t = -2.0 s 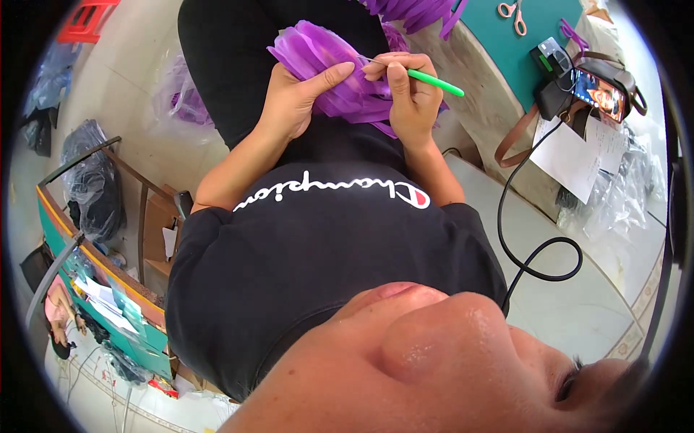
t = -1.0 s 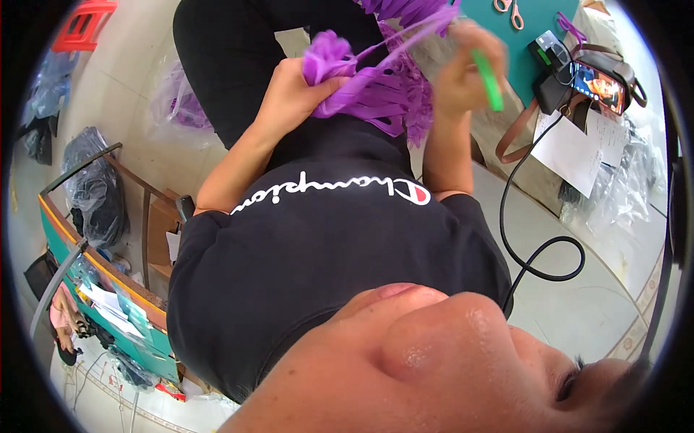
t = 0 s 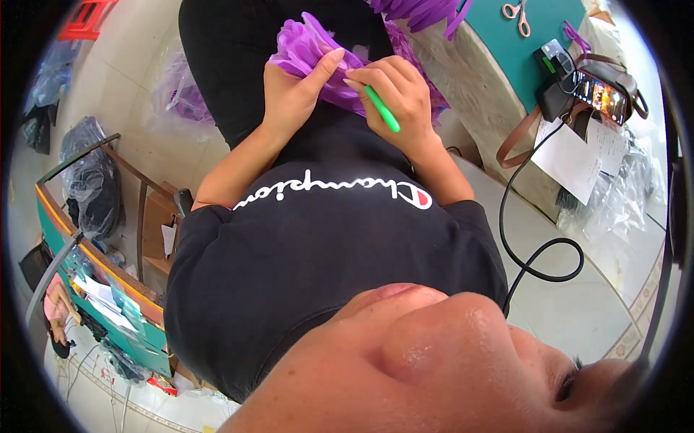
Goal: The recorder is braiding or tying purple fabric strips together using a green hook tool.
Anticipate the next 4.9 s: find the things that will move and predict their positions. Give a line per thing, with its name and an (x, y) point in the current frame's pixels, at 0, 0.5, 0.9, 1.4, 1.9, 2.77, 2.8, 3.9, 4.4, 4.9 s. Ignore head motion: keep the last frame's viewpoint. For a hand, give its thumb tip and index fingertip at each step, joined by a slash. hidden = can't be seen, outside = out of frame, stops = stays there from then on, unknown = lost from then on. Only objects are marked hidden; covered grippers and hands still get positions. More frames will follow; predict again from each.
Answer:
green-handled hook tool: (380, 106) (402, 80) (427, 88) (411, 126) (408, 124) (417, 82) (423, 84) (525, 122) (435, 76) (440, 92)
bundle of purple fabric strips: (320, 62) (334, 67) (338, 68) (332, 71) (333, 71) (341, 73) (344, 74) (347, 72) (339, 65) (331, 62)
left hand: (337, 54)/(337, 53) (349, 59)/(345, 55) (352, 64)/(353, 57) (343, 57)/(345, 53) (342, 57)/(344, 56) (349, 65)/(352, 60) (350, 67)/(352, 62) (319, 32)/(331, 37) (341, 55)/(345, 44) (335, 49)/(334, 42)
right hand: (356, 81)/(359, 76) (364, 59)/(386, 62) (380, 70)/(410, 72) (381, 110)/(382, 99) (372, 98)/(378, 98) (376, 64)/(399, 75) (371, 68)/(399, 74) (533, 93)/(497, 89) (399, 95)/(400, 57) (432, 48)/(389, 79)

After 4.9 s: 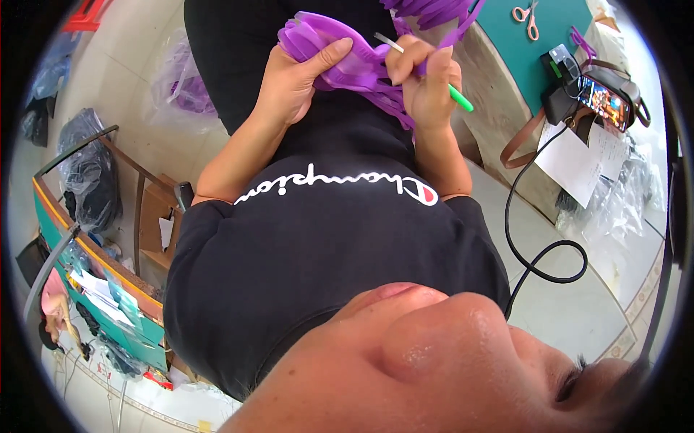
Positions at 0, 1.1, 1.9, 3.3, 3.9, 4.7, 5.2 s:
green-handled hook tool: (451, 92) (421, 94) (400, 124) hidden (449, 87) (437, 83) (507, 49)
bundle of purple fabric strips: (342, 56) (341, 58) (338, 60) (357, 55) (347, 54) (343, 53) (360, 73)
left hand: (346, 43)/(344, 37) (347, 50)/(348, 42) (347, 42)/(348, 44) (299, 17)/(297, 10) (359, 56)/(335, 6) (357, 56)/(339, 6) (362, 63)/(364, 62)
right hand: (446, 49)/(399, 77) (401, 41)/(382, 73) (356, 89)/(372, 88) (594, 151)/(583, 150) (451, 48)/(418, 80) (419, 44)/(403, 78) (490, 15)/(477, 45)

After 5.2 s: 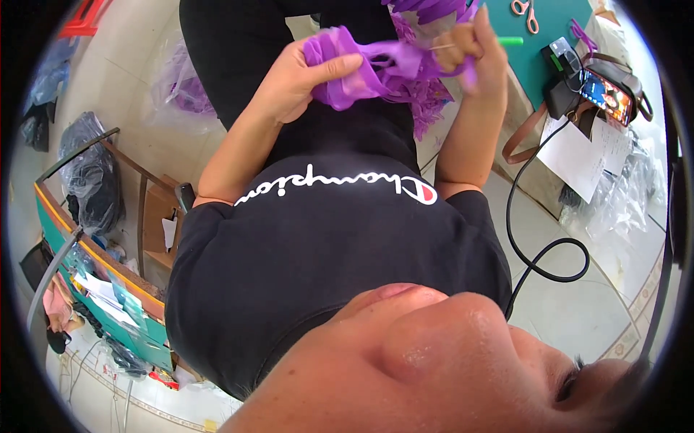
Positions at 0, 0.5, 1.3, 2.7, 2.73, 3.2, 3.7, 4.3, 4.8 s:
green-handled hook tool: (504, 41) (400, 117) (394, 64) (449, 66) (451, 66) (446, 64) (526, 48) (396, 115) (474, 60)
bundle of purple fabric strips: (352, 69) (331, 59) (339, 52) (339, 51) (339, 51) (339, 51) (362, 102) (337, 65) (361, 79)
left hand: (354, 59)/(356, 58) (340, 40)/(341, 40) (352, 45)/(349, 35) (348, 45)/(330, 7) (348, 43)/(327, 3) (350, 42)/outside (352, 129)/(358, 114) (348, 44)/(345, 43) (357, 48)/(356, 47)
right hand: (486, 7)/(473, 38) (345, 89)/(368, 86) (355, 46)/(358, 51) (422, 35)/(413, 62) (425, 36)/(416, 63) (420, 39)/(414, 68) (523, 28)/(508, 40) (352, 94)/(368, 97) (448, 39)/(430, 62)

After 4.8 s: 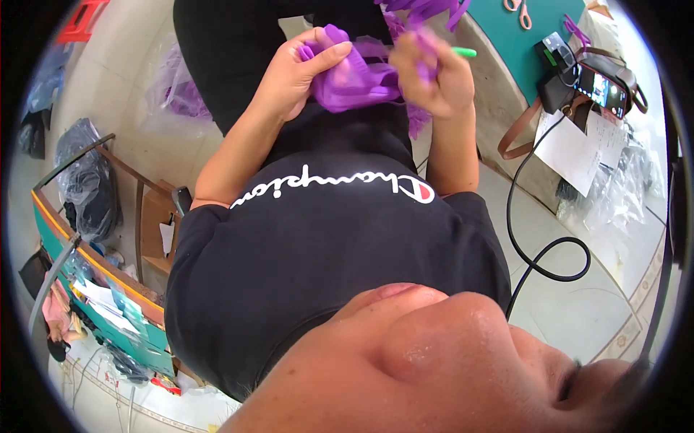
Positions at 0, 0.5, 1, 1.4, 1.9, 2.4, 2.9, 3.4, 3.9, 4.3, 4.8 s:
green-handled hook tool: (460, 52) (394, 74) (526, 123) (554, 139) (442, 80) (439, 80) (440, 80) (506, 63) (395, 128) (400, 103) (416, 69)
bundle of purple fabric strips: (349, 78) (362, 73) (362, 65) (385, 56) (341, 53) (335, 53) (337, 54) (362, 83) (334, 68) (341, 68) (346, 65)
left hand: (343, 48)/(343, 47) (356, 63)/(356, 37) (302, 32)/(292, 7) (257, 13)/outside (351, 57)/(334, 13) (349, 57)/(331, 10) (350, 59)/(333, 12) (353, 70)/(354, 64) (342, 50)/(336, 47) (347, 54)/(335, 57) (355, 53)/(346, 40)
right hand: (433, 33)/(416, 57) (361, 59)/(367, 54) (510, 98)/(484, 65) (550, 124)/(541, 77) (421, 43)/(397, 77) (417, 46)/(397, 83) (411, 49)/(394, 82) (481, 51)/(475, 74) (345, 108)/(364, 103) (348, 82)/(360, 106) (368, 53)/(360, 53)

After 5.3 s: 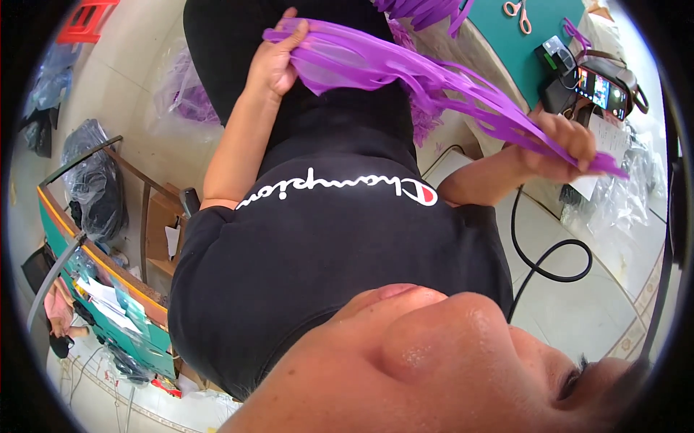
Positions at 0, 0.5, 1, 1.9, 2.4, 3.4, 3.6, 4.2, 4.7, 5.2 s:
green-handled hook tool: (458, 84) (498, 102) (450, 72) (468, 69) (437, 118) (429, 86) (434, 65) (522, 125) (562, 146) (448, 80)
bundle of purple fabric strips: (358, 61) (354, 59) (333, 55) (357, 64) (336, 77) (336, 70) (341, 68) (364, 85) (356, 48) (335, 50)
left hand: (305, 24)/(302, 12) (353, 53)/(346, 18) (357, 56)/(353, 32) (364, 82)/(368, 50) (343, 48)/(345, 50) (350, 52)/(348, 55) (354, 52)/(355, 50) (340, 53)/(336, 17) (316, 22)/outside (362, 60)/(327, 1)
right hand: (597, 174)/(582, 169) (475, 60)/(466, 86) (418, 39)/(423, 71) (428, 30)/(420, 45) (384, 109)/(383, 106) (386, 71)/(390, 100) (406, 28)/(385, 54) (502, 90)/(484, 82) (584, 115)/(562, 117) (420, 42)/(417, 78)

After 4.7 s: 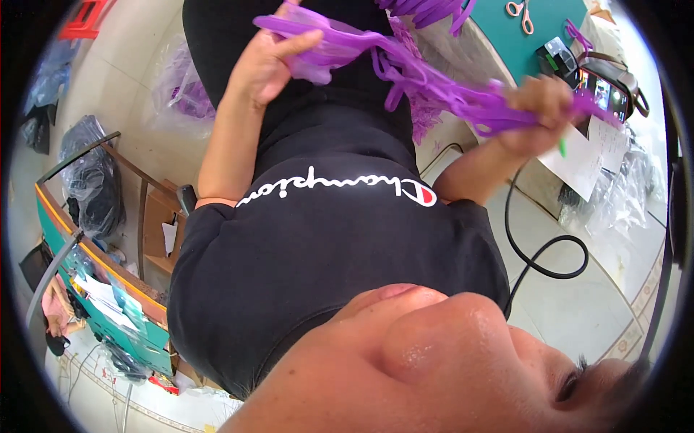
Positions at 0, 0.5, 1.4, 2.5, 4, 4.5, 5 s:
green-handled hook tool: (562, 145) (447, 78) (514, 53) (388, 126) hidden (445, 76) (448, 85)
bundle of purple fabric strips: (352, 45) (331, 48) (326, 102) (330, 66) (360, 50) (352, 53) (349, 53)
left hand: (311, 20)/outside (358, 58)/outside (332, 94)/(344, 86) (347, 49)/(335, 52) (234, 5)/outside (359, 64)/(351, 18) (353, 64)/(348, 19)
right hand: (584, 115)/(562, 116) (418, 39)/(415, 76) (491, 12)/(487, 32) (337, 102)/(350, 100) (604, 165)/(593, 160) (420, 43)/(412, 78) (423, 52)/(409, 83)

